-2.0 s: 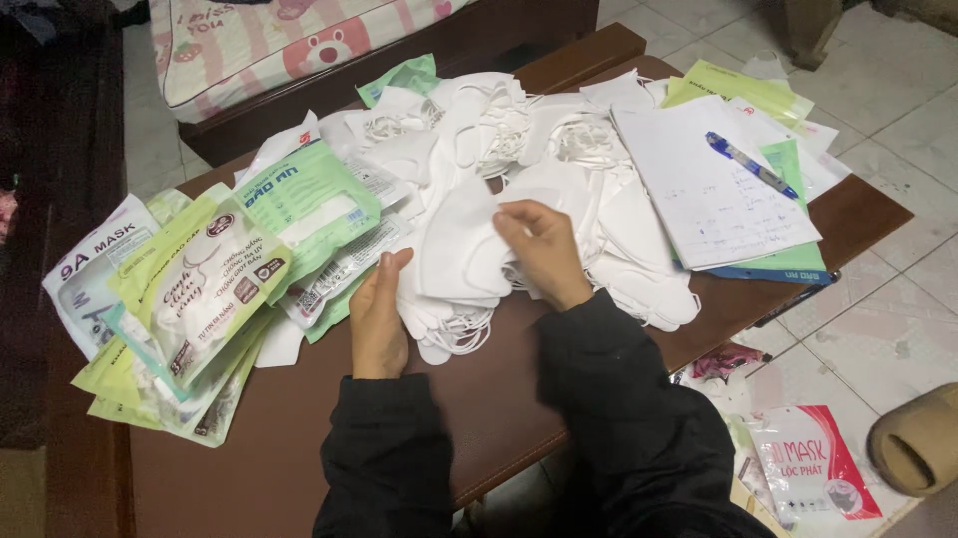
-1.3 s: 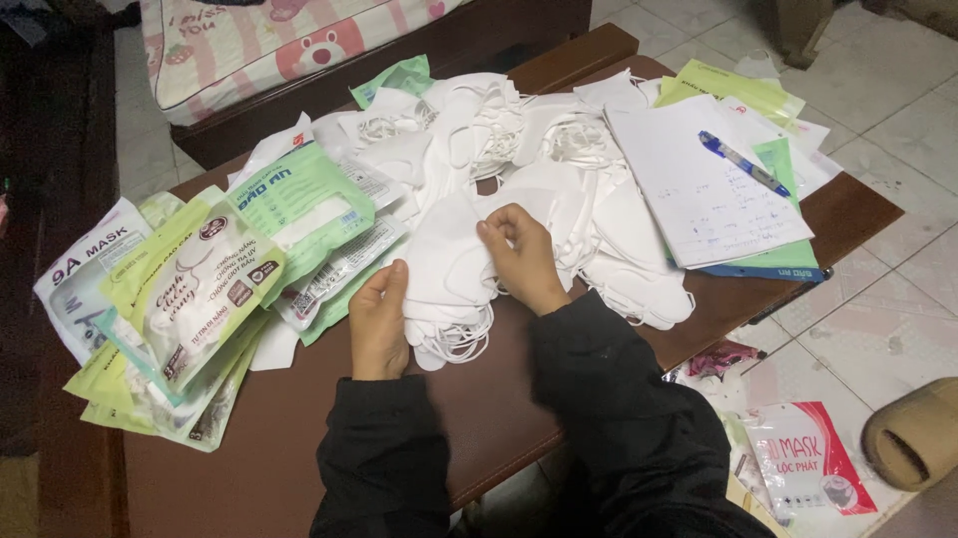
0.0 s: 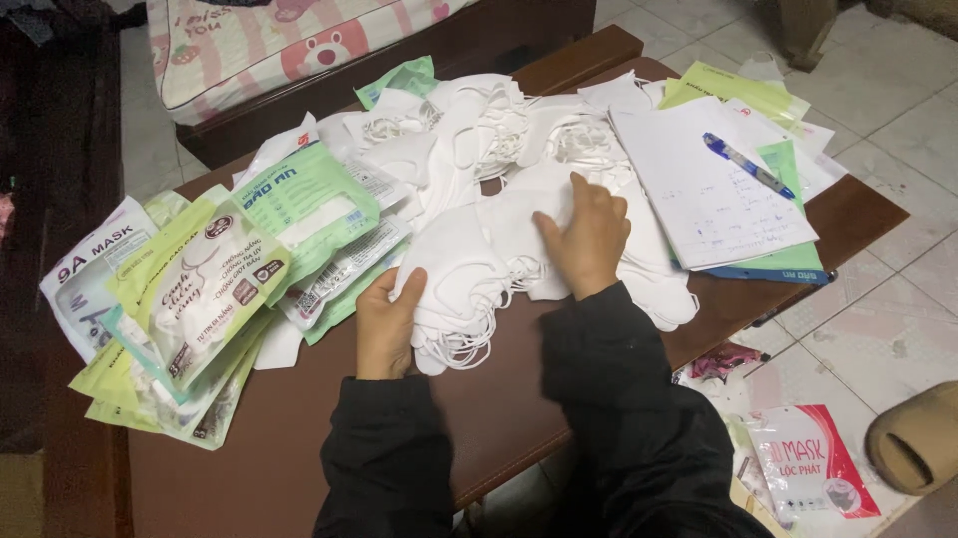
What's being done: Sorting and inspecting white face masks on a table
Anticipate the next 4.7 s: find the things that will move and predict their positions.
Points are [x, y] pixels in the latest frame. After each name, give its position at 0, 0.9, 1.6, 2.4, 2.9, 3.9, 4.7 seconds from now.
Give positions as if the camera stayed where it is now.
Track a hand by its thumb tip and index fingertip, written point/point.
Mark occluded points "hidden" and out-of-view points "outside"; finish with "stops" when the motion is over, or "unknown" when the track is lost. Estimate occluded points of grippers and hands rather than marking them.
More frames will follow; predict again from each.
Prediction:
stack of white face masks: [452, 284] [450, 286] [447, 292] [453, 286] [442, 298] [417, 284] [407, 294]
white face mask: [536, 224] [577, 176] [445, 260] hidden hidden hidden hidden
white face mask: hidden hidden hidden [520, 211] [494, 226] [409, 265] hidden
left hand: [424, 269]/[421, 263] [423, 269]/[421, 265] [427, 266]/[423, 264] [425, 272]/[419, 277] [410, 255]/[410, 262] [376, 270]/[331, 236] [374, 285]/[372, 265]
right hand: [542, 218]/[574, 179] [632, 181]/[637, 180] [481, 225]/[489, 201] [569, 187]/[573, 181] [552, 188]/[554, 184] [487, 219]/[489, 193] [489, 249]/[490, 238]

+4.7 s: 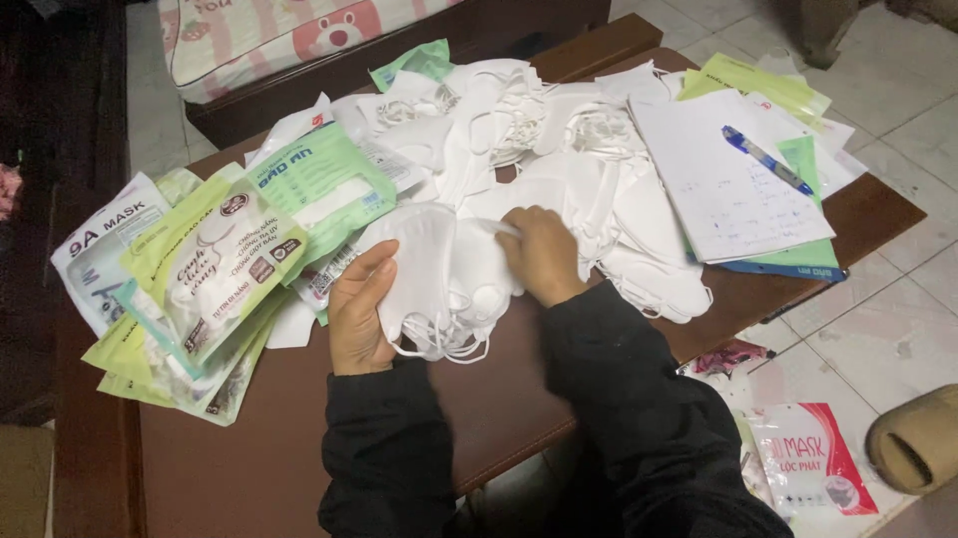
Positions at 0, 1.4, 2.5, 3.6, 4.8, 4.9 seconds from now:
white face mask: hidden [517, 213] [519, 211] [436, 251] hidden hidden
left hand: [391, 267]/[389, 246] [388, 257]/[372, 236] [393, 256]/[386, 240] [384, 257]/[374, 247] [373, 261]/[364, 249] [373, 258]/[365, 247]
right hand: [504, 236]/[505, 224] [480, 269]/[479, 234] [485, 255]/[491, 234] [495, 210]/[489, 192] [473, 279]/[469, 250] [487, 259]/[485, 234]

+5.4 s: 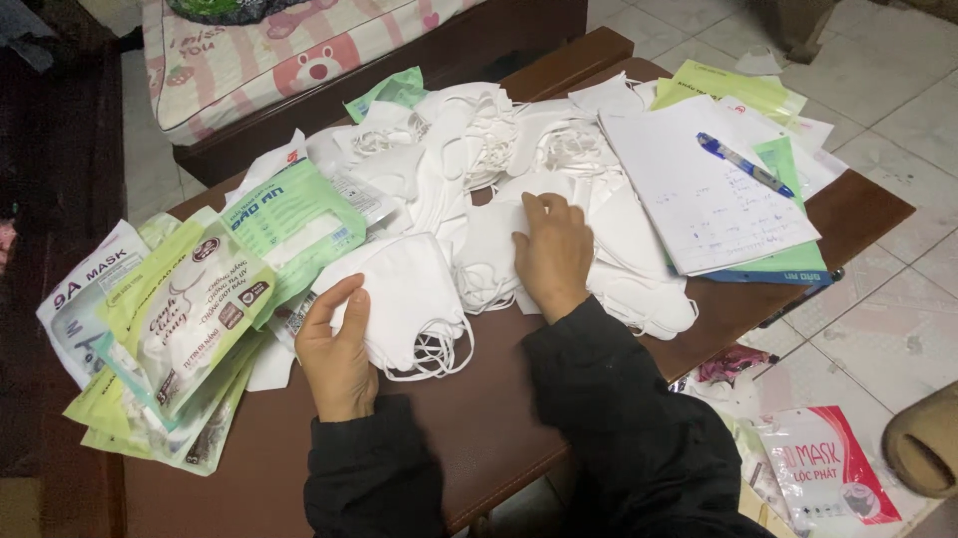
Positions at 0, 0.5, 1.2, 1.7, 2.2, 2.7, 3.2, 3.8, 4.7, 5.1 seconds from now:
stack of white face masks: [398, 300] [400, 303] [408, 305] [410, 306] [433, 315] [435, 313] [427, 312] [445, 316] [448, 332] [439, 318]
white face mask: [497, 239] [503, 237] [503, 239] [481, 229] [435, 296] hidden hidden hidden hidden hidden
white face mask: hidden hidden hidden hidden [475, 242] [498, 244] [480, 231] [443, 298] hidden hidden
white face mask: hidden hidden hidden hidden hidden hidden hidden hidden [471, 259] [442, 312]
left hand: [355, 292]/[347, 280] [361, 290]/[353, 278] [369, 292]/[362, 278] [383, 294]/[379, 277] [404, 287]/[400, 284] [407, 287]/[403, 284] [397, 287]/[393, 286] [422, 286]/[422, 288] [421, 295]/[412, 277] [416, 290]/[422, 274]
right hand: [522, 235]/[526, 198] [524, 244]/[538, 220] [529, 242]/[537, 217] [511, 208]/[519, 195] [500, 225]/[505, 200] [510, 256]/[528, 241] [503, 214]/[508, 208] [453, 249]/[455, 240] [521, 204]/[520, 203] [442, 268]/[451, 249]

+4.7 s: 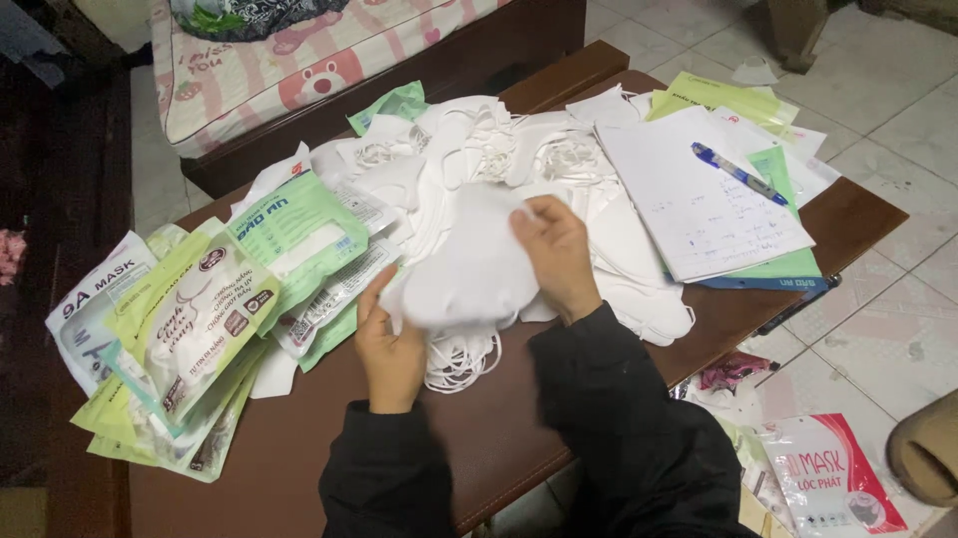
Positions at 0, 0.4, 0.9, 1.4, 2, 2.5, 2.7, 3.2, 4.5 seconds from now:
stack of white face masks: [449, 338] [440, 324] [390, 305] [401, 306] [414, 323] [399, 308] [389, 306] [379, 314] [398, 315]
white face mask: [472, 266] [443, 318] [390, 297] hidden hidden hidden hidden hidden hidden
white face mask: hidden hidden [480, 249] [478, 253] [456, 261] [402, 288] hidden hidden hidden
white face mask: hidden hidden hidden hidden hidden hidden [477, 258] [463, 256] [411, 300]
left hand: [422, 302]/[413, 284] [417, 297]/[423, 281] [370, 299]/[305, 266] [371, 308]/[369, 284] [357, 290]/[376, 280] [371, 301]/[313, 267] [379, 306]/[367, 292] [343, 308]/[291, 275] [358, 297]/[360, 287]
right hand: [519, 212]/[519, 212] [443, 275]/[451, 257] [455, 304]/[463, 272] [514, 218]/[513, 215] [499, 222]/[497, 219] [455, 269]/[458, 263] [444, 326]/[450, 302] [453, 312]/[462, 269] [456, 307]/[458, 278]

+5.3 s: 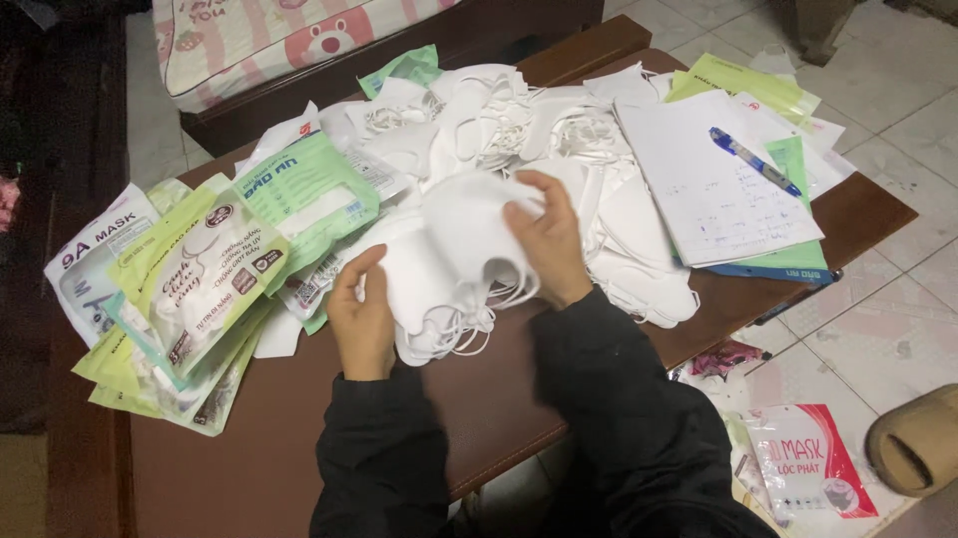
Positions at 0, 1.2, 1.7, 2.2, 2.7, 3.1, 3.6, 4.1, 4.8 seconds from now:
stack of white face masks: [415, 287] [396, 272] [396, 273] [445, 300] [435, 299] [434, 301] [425, 312] [400, 277] [394, 279]
white face mask: [479, 232] [402, 256] hidden hidden hidden hidden hidden hidden hidden
white face mask: hidden [474, 252] [509, 219] [448, 266] [439, 276] [443, 275] [448, 267] [403, 262] hidden
left hand: [378, 271]/[384, 251] [365, 272]/[365, 256] [362, 276]/[366, 259] [385, 254]/[403, 249] [384, 257]/[390, 262] [375, 257]/[385, 264] [365, 258]/[380, 272] [367, 268]/[330, 246] [353, 269]/[344, 267]
right hand: [507, 205]/[522, 174] [475, 239]/[478, 236] [552, 191]/[551, 191] [482, 223]/[484, 216] [465, 248]/[471, 238] [476, 249]/[483, 231] [484, 232]/[490, 220] [476, 228]/[477, 218] [458, 285]/[456, 260]

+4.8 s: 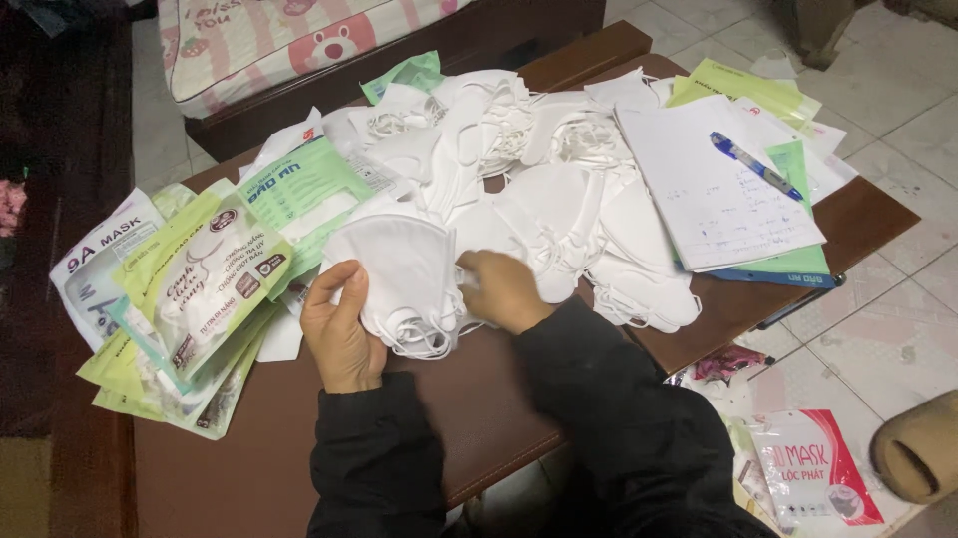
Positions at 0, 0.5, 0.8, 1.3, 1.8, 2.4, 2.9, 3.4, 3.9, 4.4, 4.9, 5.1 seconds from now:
stack of white face masks: [398, 281] [411, 278] [409, 277] [412, 276] [411, 281] [427, 283] [451, 306] [450, 296] [440, 292] [434, 286] stops
white face mask: hidden [510, 249] [502, 250] [508, 248] [523, 239] [521, 243] [492, 252] [450, 275] hidden hidden hidden hidden
white face mask: hidden hidden hidden hidden hidden hidden hidden [519, 233] [540, 176] [435, 263] stops
left hand: [357, 271]/[349, 269] [386, 274]/[381, 256] [379, 275]/[372, 257] [385, 277]/[382, 257] [384, 275]/[382, 258] [402, 276]/[400, 258] [407, 260]/[421, 257] [421, 266]/[418, 264] [406, 264]/[400, 261] [408, 261]/[397, 255] [401, 262]/[391, 258] [400, 264]/[387, 260]
right hand: [461, 287]/[459, 263] [544, 207]/[542, 202] [513, 271]/[529, 229] [534, 251]/[546, 232] [562, 222]/[571, 202] [541, 248]/[544, 239] [539, 216]/[540, 207] [518, 250]/[541, 211] [576, 193]/[578, 191] [477, 262]/[475, 263] [517, 277]/[530, 227] [539, 258]/[529, 232]

